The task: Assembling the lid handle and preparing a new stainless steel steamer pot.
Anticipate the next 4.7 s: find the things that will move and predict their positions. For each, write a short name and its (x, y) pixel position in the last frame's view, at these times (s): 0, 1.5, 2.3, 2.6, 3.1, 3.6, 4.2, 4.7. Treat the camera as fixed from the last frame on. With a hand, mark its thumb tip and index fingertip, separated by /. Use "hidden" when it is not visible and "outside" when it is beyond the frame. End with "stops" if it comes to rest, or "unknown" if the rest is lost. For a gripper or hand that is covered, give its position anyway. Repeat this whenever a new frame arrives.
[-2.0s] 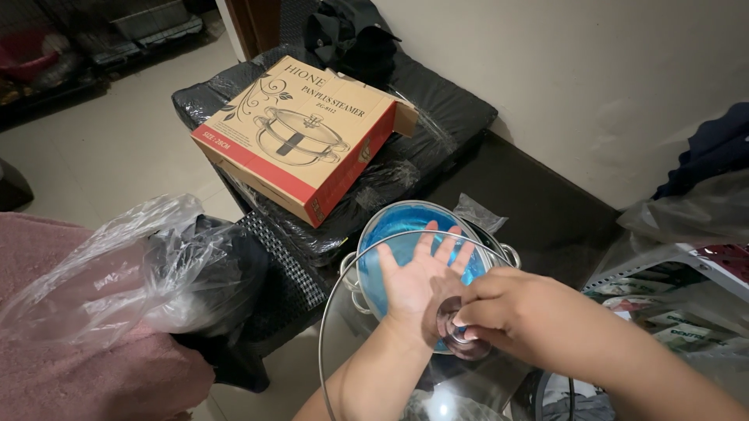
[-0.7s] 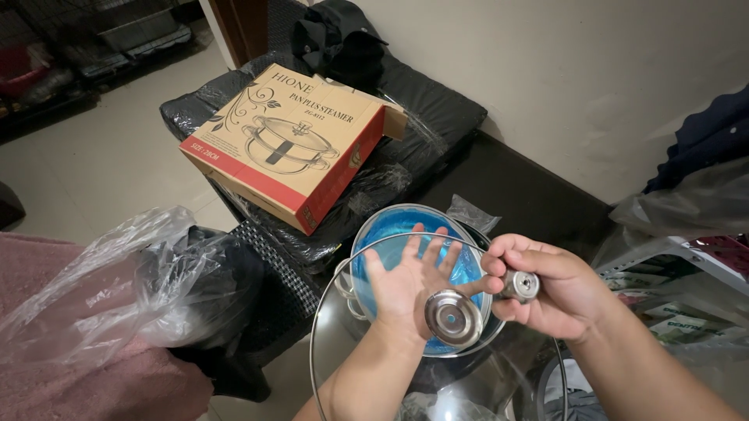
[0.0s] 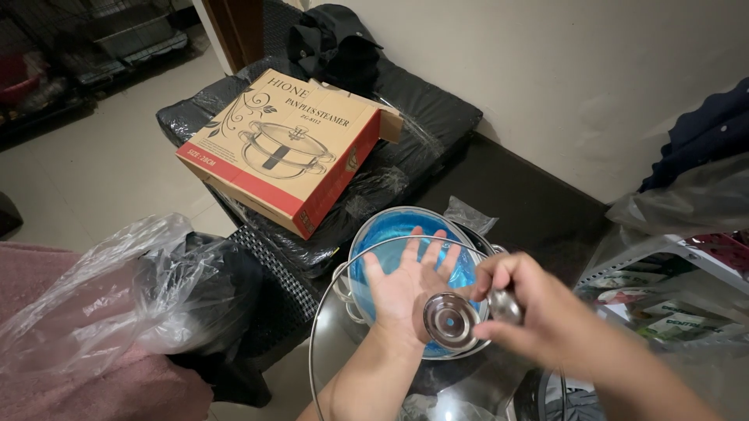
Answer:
round steel lid knob: (504, 306) (540, 276) (535, 289) (533, 290) (531, 299) (532, 299) (525, 299) hidden
left hand: (359, 250)/(422, 226) (362, 249)/(423, 225) (360, 248)/(419, 225) (359, 248)/(418, 226) (357, 249)/(418, 223) (356, 249)/(417, 223) (362, 249)/(420, 225) (373, 254)/(425, 253)
right hand: (480, 335)/(497, 290) (554, 251)/(517, 262) (533, 248)/(511, 259) (531, 255)/(506, 257) (528, 260)/(512, 252) (534, 251)/(516, 252) (533, 254)/(515, 257) (461, 358)/(451, 308)

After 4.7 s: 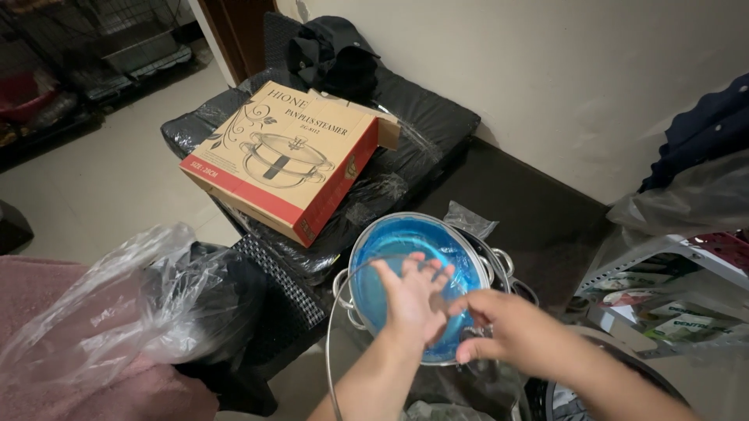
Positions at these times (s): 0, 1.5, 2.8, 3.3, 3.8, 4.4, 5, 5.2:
glass pot lid with steel rim: (427, 337) (445, 329) (434, 329) (439, 328) stops
steel knob base disc: hidden (467, 329) (449, 334) (434, 328) (442, 336) (439, 331) stops
left hand: (372, 260)/(423, 258) (356, 267)/(376, 281) (358, 327)/(327, 276) (358, 324)/(329, 279) (361, 323)/(333, 279) (359, 325)/(331, 288) stops
right hand: (459, 363)/(449, 312) (462, 311)/(447, 319) (452, 313)/(462, 310) (441, 318)/(458, 311) stops

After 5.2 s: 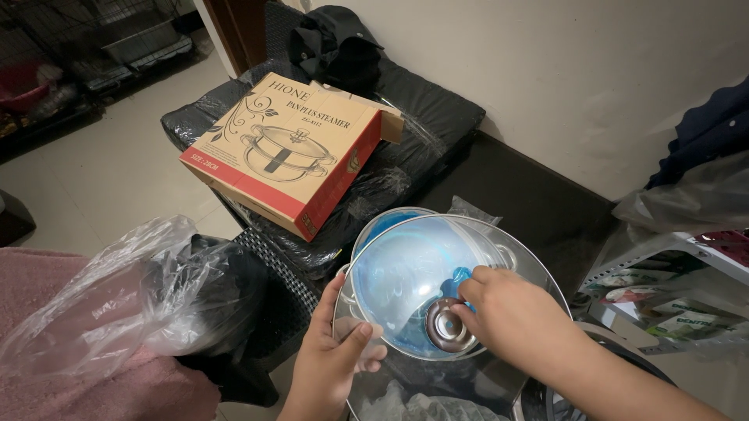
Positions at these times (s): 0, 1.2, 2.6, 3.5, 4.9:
glass pot lid with steel rim: (452, 325) (421, 296) (468, 315) (478, 316) (467, 312)
steel knob base disc: (451, 325) (418, 283) (468, 312) (476, 314) (463, 311)
left hand: (367, 320)/(339, 281) (336, 289)/(309, 263) (385, 308)/(359, 267) (388, 303)/(358, 268) (375, 301)/(347, 267)
right hand: (456, 315)/(464, 299) (606, 271)/(583, 241) (488, 321)/(472, 299) (494, 330)/(478, 313) (504, 281)/(495, 263)

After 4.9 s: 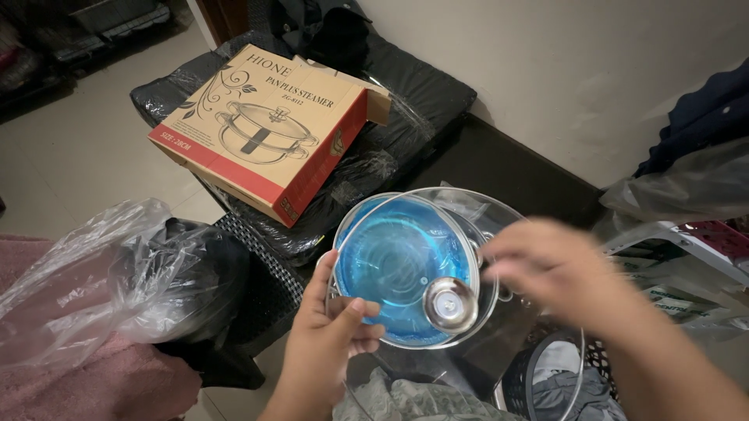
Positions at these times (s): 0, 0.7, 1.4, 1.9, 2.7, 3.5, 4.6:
glass pot lid with steel rim: (454, 306) (460, 301) (476, 307) (474, 294) (416, 299) (418, 293) (443, 312)
round steel lid knob: hidden (463, 324) hidden hidden (459, 292) (463, 285) (480, 303)
steel knob base disc: (449, 305) (449, 297) (463, 307) (459, 296) (429, 278) (428, 278) (456, 298)
left hand: (358, 295)/(330, 259) (350, 283)/(324, 243) (459, 353)/(466, 303) (467, 324)/(455, 283) (406, 282)/(441, 270) (390, 278)/(443, 265) (424, 294)/(473, 291)
right hand: (493, 276)/(484, 257) (475, 278)/(443, 283) (485, 274)/(439, 293) (482, 270)/(437, 268) (440, 331)/(448, 264) (454, 317)/(461, 268) (455, 332)/(453, 263)

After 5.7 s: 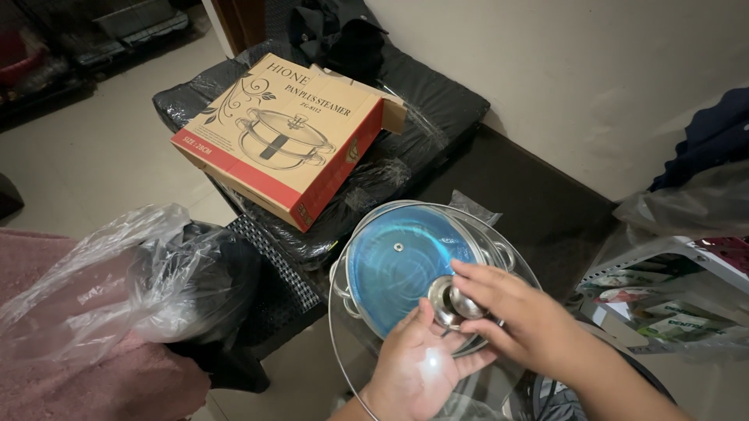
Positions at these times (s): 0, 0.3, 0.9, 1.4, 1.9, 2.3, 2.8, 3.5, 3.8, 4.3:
round steel lid knob: (467, 303) (468, 303) (458, 296) (450, 279) (448, 281) (447, 280) (446, 280) (465, 296) (468, 290) (473, 302)
steel knob base disc: (448, 302) (448, 304) (443, 300) (439, 287) (438, 288) (436, 287) (437, 287) (449, 296) (452, 292) (455, 301)
left hand: (420, 299)/(459, 292) (421, 298)/(461, 293) (416, 297)/(449, 291) (411, 282)/(448, 278) (409, 283)/(447, 276) (408, 281)/(443, 276) (410, 282)/(443, 277) (426, 290)/(454, 294) (435, 296)/(458, 297) (437, 303)/(464, 297)
right hand: (469, 331)/(456, 278) (476, 333)/(462, 277) (527, 347)/(503, 287) (557, 314)/(504, 290) (552, 310)/(502, 274) (547, 302)/(502, 290) (532, 311)/(485, 253) (462, 327)/(448, 268) (449, 310)/(478, 282) (475, 328)/(464, 274)

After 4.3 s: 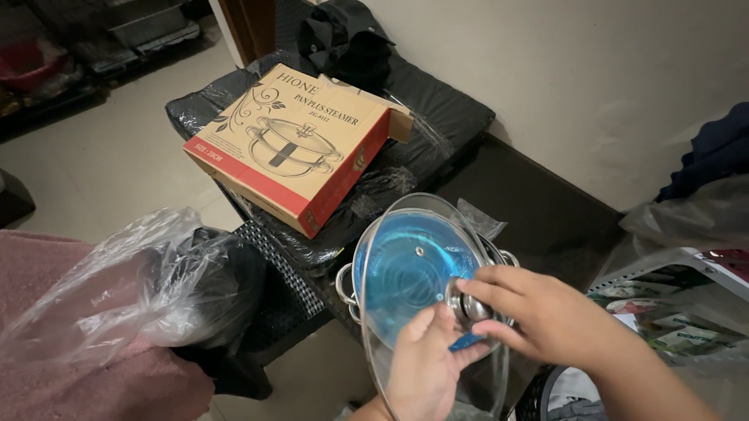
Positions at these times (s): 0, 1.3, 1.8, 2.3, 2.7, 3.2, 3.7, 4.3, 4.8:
glass pot lid with steel rim: (435, 310) (505, 291) (505, 312) (482, 313) (460, 311) (444, 311) (441, 318) (454, 326) (443, 322)
round steel lid knob: (476, 304) (498, 299) (495, 316) (488, 312) (485, 311) (480, 303) (472, 309) (478, 312) (466, 309)
steel knob base disc: (459, 304) (480, 293) (477, 313) (471, 309) (466, 308) (461, 306) (454, 311) (461, 314) (452, 309)
left hand: (440, 305)/(467, 301) (487, 321)/(487, 289) (491, 351)/(463, 295) (481, 343)/(457, 273) (485, 353)/(470, 289) (470, 334)/(456, 283) (442, 319)/(460, 309) (444, 305)/(465, 311) (434, 298)/(452, 305)
right hand: (478, 330)/(467, 276) (504, 265)/(473, 296) (499, 288)/(469, 295) (487, 283)/(473, 287) (483, 296)/(475, 305) (474, 302)/(471, 298) (461, 312)/(471, 296) (484, 335)/(466, 318) (469, 325)/(456, 303)

